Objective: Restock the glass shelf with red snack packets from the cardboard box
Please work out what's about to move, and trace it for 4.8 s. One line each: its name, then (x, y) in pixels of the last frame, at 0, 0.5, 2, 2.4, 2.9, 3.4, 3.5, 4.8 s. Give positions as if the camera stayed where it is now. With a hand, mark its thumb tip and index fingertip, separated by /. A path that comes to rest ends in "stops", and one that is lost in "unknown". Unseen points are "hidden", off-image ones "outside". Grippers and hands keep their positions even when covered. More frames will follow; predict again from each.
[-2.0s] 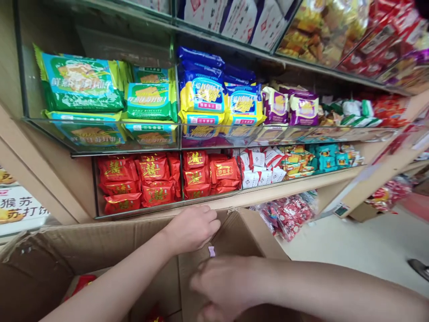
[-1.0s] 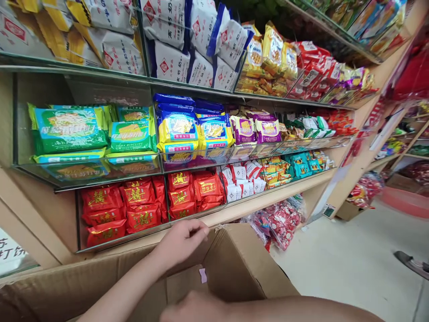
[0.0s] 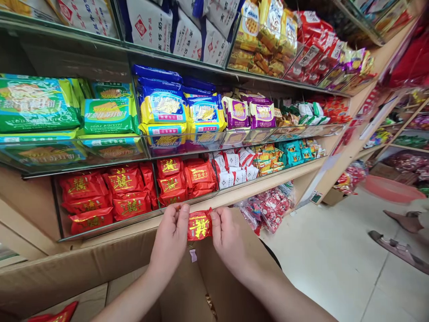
red snack packet with gold lettering: (198, 225) (199, 228) (203, 233) (205, 233) (207, 239) (205, 235) (206, 236) (203, 229)
left hand: (189, 207)/(189, 210) (191, 210)/(190, 221) (187, 212)/(187, 223) (188, 212)/(190, 221) (196, 219)/(194, 231) (190, 216)/(191, 228) (192, 218)/(192, 230) (201, 215)/(201, 217)
right hand: (214, 215)/(211, 219) (215, 215)/(211, 222) (221, 213)/(217, 229) (220, 209)/(217, 225) (219, 215)/(220, 232) (219, 210)/(215, 224) (220, 210)/(219, 226) (209, 228)/(209, 221)

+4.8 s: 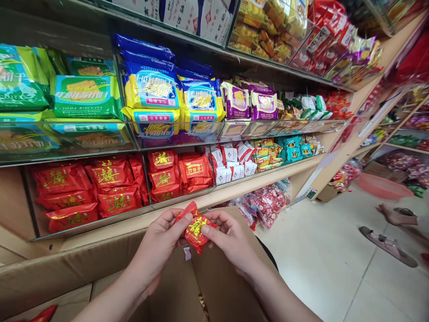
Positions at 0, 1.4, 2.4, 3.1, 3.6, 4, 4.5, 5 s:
red snack packet with gold lettering: (196, 229) (193, 223) (176, 212) (177, 214) (179, 215) (179, 214) (175, 207) (167, 204)
left hand: (194, 214)/(194, 216) (189, 208)/(187, 211) (174, 200)/(174, 206) (178, 203)/(178, 208) (179, 206)/(178, 210) (179, 206)/(179, 209) (172, 197)/(171, 201) (159, 193)/(155, 197)
right hand: (203, 228)/(203, 220) (201, 227)/(202, 218) (175, 160)/(188, 166) (191, 158)/(187, 157) (178, 152)/(181, 153) (176, 151)/(179, 150) (178, 166)/(180, 153) (176, 220)/(173, 197)

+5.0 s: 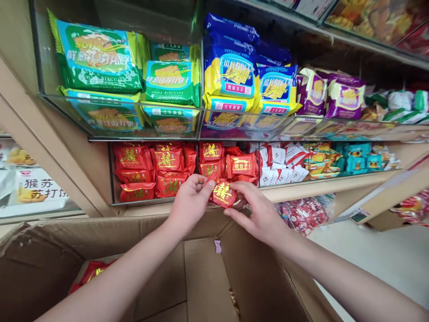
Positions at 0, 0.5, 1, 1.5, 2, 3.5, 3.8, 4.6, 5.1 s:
red snack packet with gold lettering: (224, 193) (218, 197) (215, 169) (211, 168) stops
red snack packet with gold lettering: hidden hidden hidden hidden hidden hidden (246, 209) (248, 215) (255, 219)
left hand: (217, 180)/(211, 184) (216, 192)/(206, 182) (206, 194)/(212, 186) (210, 196)/(213, 183) (213, 197)/(217, 182) (230, 200)/(232, 204) (244, 193)/(237, 198) (233, 182)/(222, 204) (251, 213)/(243, 194)
right hand: (230, 211)/(230, 187) (224, 217)/(225, 198) (226, 180)/(223, 166) (222, 177)/(219, 169) (218, 178)/(213, 161) unknown

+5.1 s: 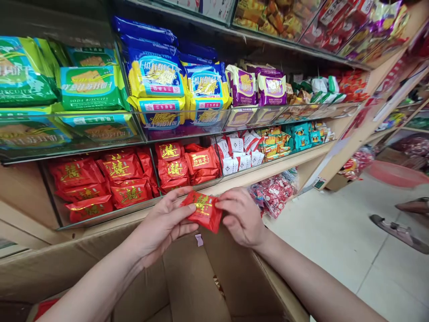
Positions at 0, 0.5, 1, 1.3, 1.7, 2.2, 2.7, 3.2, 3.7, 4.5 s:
red snack packet with gold lettering: (202, 210) (200, 203) (182, 152) (171, 154) (167, 154) stops
left hand: (198, 206)/(194, 190) (197, 203)/(191, 183) (190, 195)/(182, 175) (190, 202)/(183, 178) (190, 203)/(184, 179) (189, 201)/(183, 179) (186, 201)/(181, 179) (181, 196)/(176, 177) (178, 193)/(172, 176) (175, 195)/(171, 178)
right hand: (220, 219)/(214, 205) (210, 206)/(212, 192) (190, 154)/(191, 142) (181, 155)/(183, 144) (176, 152)/(180, 148) (164, 156)/(174, 151) (174, 168)/(176, 156) (180, 181)/(177, 167) (180, 181)/(178, 166) (184, 190)/(177, 173)

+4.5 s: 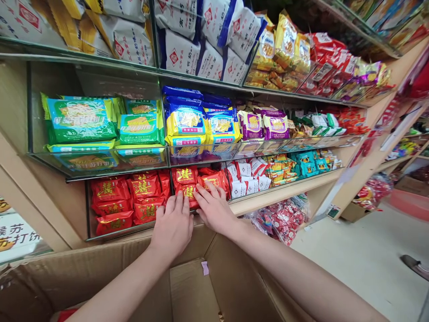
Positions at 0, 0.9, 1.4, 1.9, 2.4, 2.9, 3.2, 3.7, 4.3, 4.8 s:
red snack packet with gold lettering: hidden hidden hidden hidden (202, 231) (202, 235) (203, 247) (201, 276) (189, 226) (176, 197)
left hand: (191, 214)/(188, 197) (197, 228)/(194, 231) (200, 228)/(197, 231) (202, 219)/(205, 227) (203, 209)/(198, 208) (194, 205)/(191, 218) (194, 206)/(191, 220) (204, 224)/(200, 238) (187, 222)/(178, 213) (161, 208)/(163, 192)

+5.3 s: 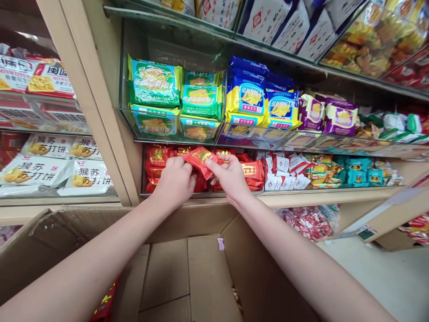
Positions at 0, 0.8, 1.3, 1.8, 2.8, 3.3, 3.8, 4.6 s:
red snack packet with gold lettering: (203, 162) (158, 150) (159, 149) (161, 150) (155, 147) stops
red snack packet with gold lettering: hidden hidden hidden hidden hidden hidden (192, 279) (236, 201)
left hand: (196, 178)/(197, 172) (165, 157)/(154, 149) (161, 155)/(158, 141) unknown
right hand: (207, 159)/(218, 158) (171, 166)/(164, 155) (164, 169)/(161, 149) (173, 167)/(176, 149) (172, 247)/(179, 244) unknown

